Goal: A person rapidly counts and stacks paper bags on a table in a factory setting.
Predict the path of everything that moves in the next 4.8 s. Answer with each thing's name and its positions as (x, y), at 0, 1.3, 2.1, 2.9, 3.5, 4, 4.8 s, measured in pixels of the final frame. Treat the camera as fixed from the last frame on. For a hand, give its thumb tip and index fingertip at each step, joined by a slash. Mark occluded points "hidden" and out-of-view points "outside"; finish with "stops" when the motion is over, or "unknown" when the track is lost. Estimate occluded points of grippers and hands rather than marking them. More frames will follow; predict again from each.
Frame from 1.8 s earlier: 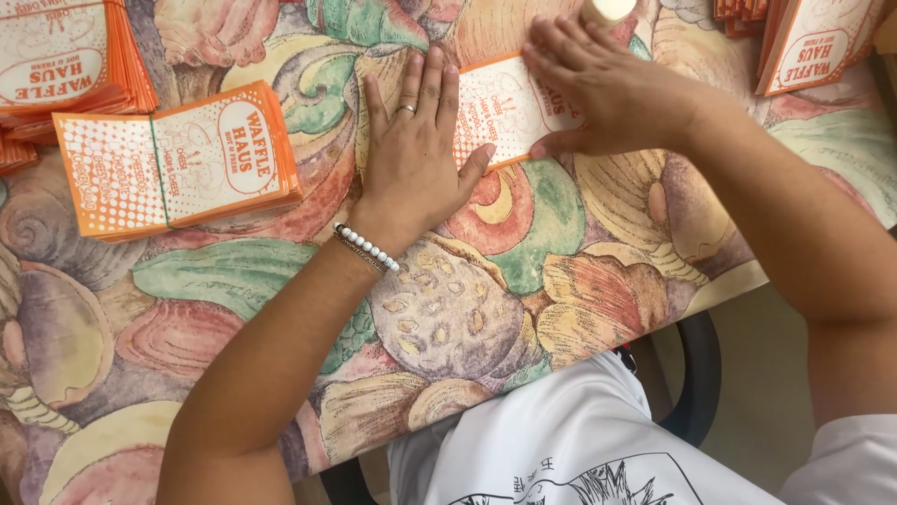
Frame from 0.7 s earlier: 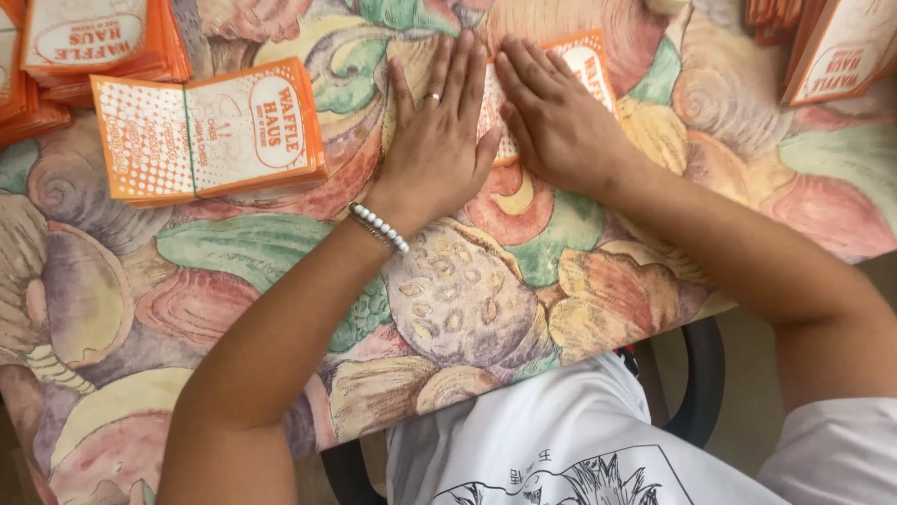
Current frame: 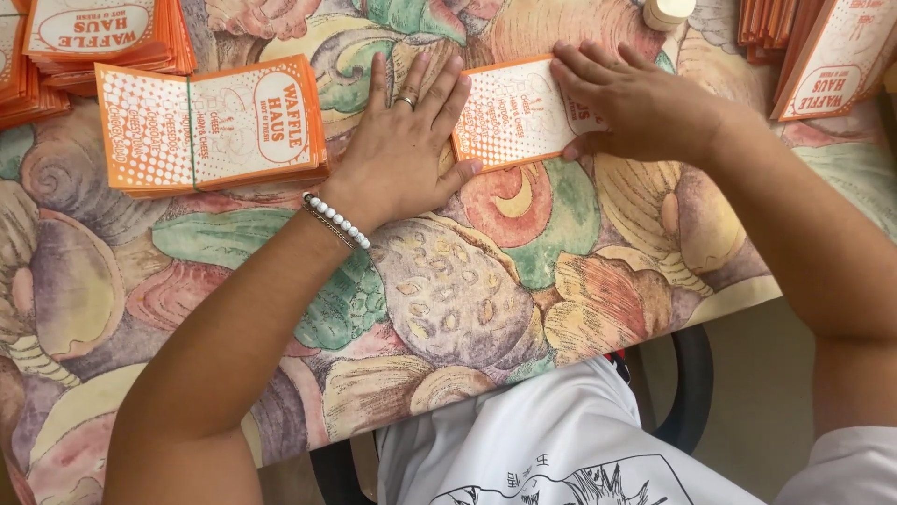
stack of orange and white paper bags: (530, 109) (532, 111) (530, 107) (537, 110) (552, 101) (532, 73) (520, 25)
left hand: (486, 165)/(470, 77) (485, 171)/(462, 78) (483, 170)/(455, 77) (489, 169)/(462, 85) (486, 183)/(485, 45) (492, 129)/outside (454, 43)/(455, 35)
right hand: (563, 156)/(544, 66) (513, 137)/(478, 101) (493, 184)/(464, 146) (586, 166)/(578, 162) (570, 164)/(515, 79) (538, 44)/(558, 51) (565, 43)/outside

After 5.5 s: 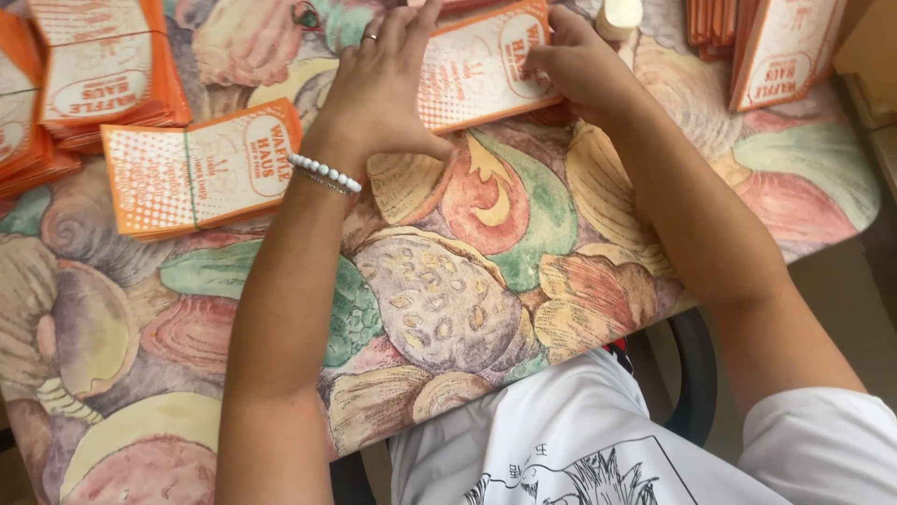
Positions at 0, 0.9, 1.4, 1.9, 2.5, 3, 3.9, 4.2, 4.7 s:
small white jar: (618, 17) (513, 50) (454, 69) stops
Waffle Haus paper bag: hidden hidden hidden hidden (771, 31) (554, 185) (551, 159) (447, 160) (486, 267)
Waffle Haus paper bag: hidden hidden hidden hidden hidden hidden hidden (598, 133) (574, 212)
left hand: (453, 160)/outside (441, 148)/outside (443, 147)/outside (443, 149)/(429, 6) (532, 91)/(512, 22) (474, 173)/(482, 173) (437, 170)/(431, 160) (406, 164)/(401, 154) (414, 195)/(426, 154)

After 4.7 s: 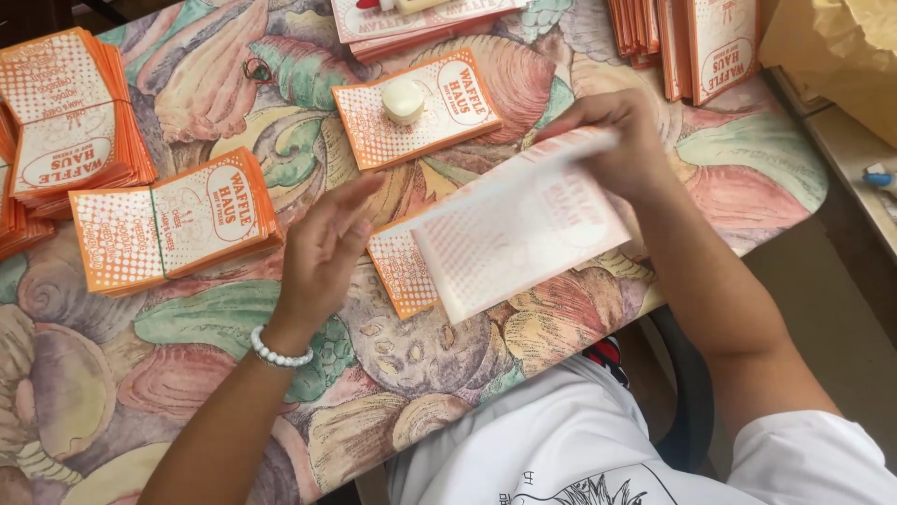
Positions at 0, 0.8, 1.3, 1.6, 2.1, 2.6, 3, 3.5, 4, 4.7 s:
Waffle Haus paper bag: hidden (433, 214) (466, 274) hidden hidden hidden hidden hidden hidden hidden
Waffle Haus paper bag: (521, 224) (627, 78) (439, 234) (449, 251) (449, 251) (449, 251) (449, 251) hidden hidden hidden
Waffle Haus paper bag: hidden hidden hidden hidden hidden (521, 158) (468, 208) (470, 192) (470, 183) (466, 231)
Waffle Haus paper bag: hidden hidden hidden hidden hidden hidden hidden hidden (256, 128) (444, 199)
left hand: (369, 225)/(379, 186) (351, 228)/(371, 206) (372, 228)/(398, 200) (437, 272)/(436, 214) (438, 289)/(454, 241) (413, 209)/(398, 148) (401, 197)/(400, 190) (383, 195)/(381, 211) (179, 135)/(199, 130) (366, 186)/(380, 182)
right hand: (539, 153)/(541, 138) (682, 54)/(690, 91) (496, 189)/(472, 192) (670, 56)/(730, 0) (691, 67)/(716, 83) (571, 155)/(588, 137) (577, 173)/(541, 67) (530, 160)/(527, 115) (521, 165)/(515, 142) (498, 157)/(506, 124)

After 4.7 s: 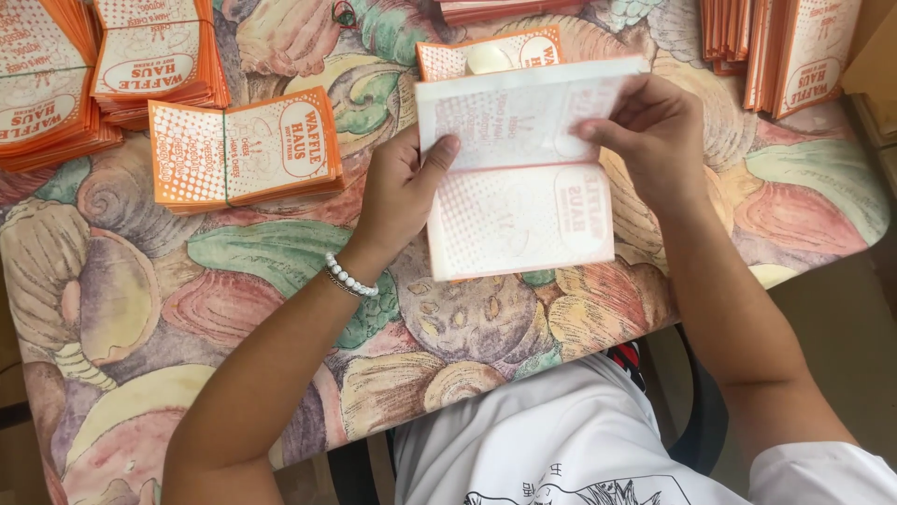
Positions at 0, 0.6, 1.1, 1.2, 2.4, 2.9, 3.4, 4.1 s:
Waffle Haus paper bag: (524, 207) (514, 247) hidden hidden hidden hidden hidden hidden
Waffle Haus paper bag: (521, 166) (356, 49) (527, 190) (520, 196) (515, 211) hidden hidden hidden
Waffle Haus paper bag: hidden hidden hidden hidden (545, 171) (529, 155) (551, 122) hidden
Waffle Haus paper bag: hidden hidden hidden hidden hidden hidden (400, 93) (528, 144)
left hand: (452, 138)/(460, 139) (273, 50)/(274, 30) (442, 168)/(474, 166) (447, 183)/(476, 189) (489, 208)/(504, 175) (453, 143)/(455, 120) (374, 99)/(379, 113) (450, 130)/(448, 153)
right hand: (581, 133)/(596, 101) (596, 151)/(579, 136) (740, 68)/(765, 23) (749, 68)/(806, 18) (574, 186)/(579, 151) (584, 143)/(606, 105) (605, 120)/(610, 105) (600, 126)/(628, 56)

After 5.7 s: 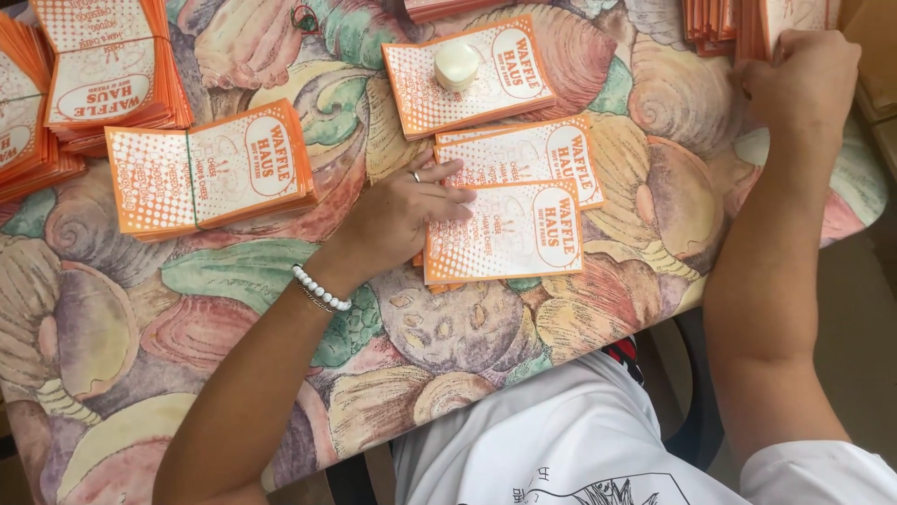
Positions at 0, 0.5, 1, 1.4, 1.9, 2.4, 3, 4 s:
Waffle Haus paper bag: hidden hidden hidden (793, 9) (525, 156) (517, 151) (510, 133) (637, 102)
left hand: (435, 213)/(474, 220) (444, 211)/(478, 211) (504, 265)/(517, 199) (496, 225)/(495, 174) (489, 168)/(493, 133) (432, 127)/(429, 129) (428, 129)/(430, 114) (434, 158)/(465, 128)

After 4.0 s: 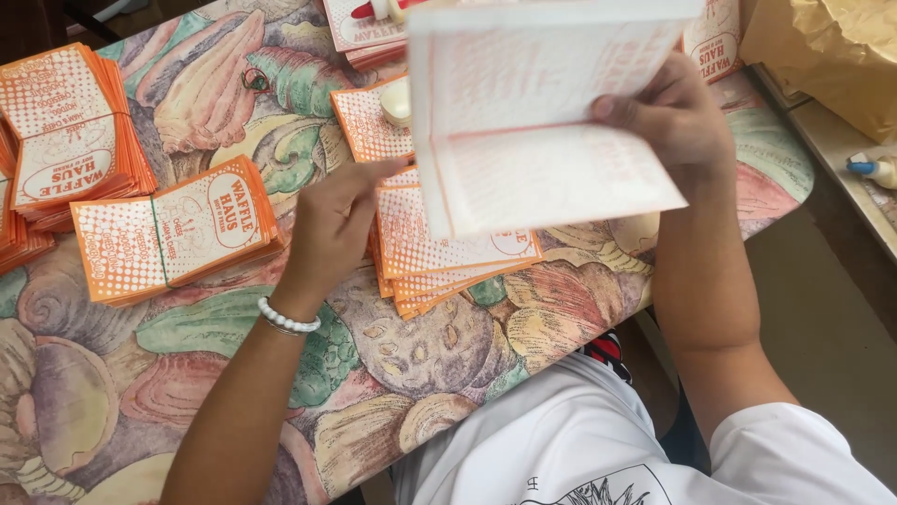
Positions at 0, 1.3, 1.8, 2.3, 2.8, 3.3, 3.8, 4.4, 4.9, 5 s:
Waffle Haus paper bag: (547, 123) (464, 206) (470, 222) (470, 222) (470, 222) (470, 222) (470, 222) hidden hidden hidden
Waffle Haus paper bag: hidden hidden hidden hidden hidden (534, 121) (437, 170) (435, 169) (465, 125) (462, 144)
Waffle Haus paper bag: hidden hidden hidden hidden hidden hidden hidden hidden (313, 124) (292, 101)
left hand: (377, 194)/(402, 164) (385, 192)/(416, 172) (452, 263)/(457, 207) (462, 275)/(449, 216) (469, 261)/(478, 207) (429, 190)/(432, 146) (404, 200)/(412, 178) (361, 150)/(359, 130) (273, 122)/(277, 143) (222, 114)/(233, 129)
right hand: (596, 114)/(577, 72) (527, 176)/(479, 173) unknown

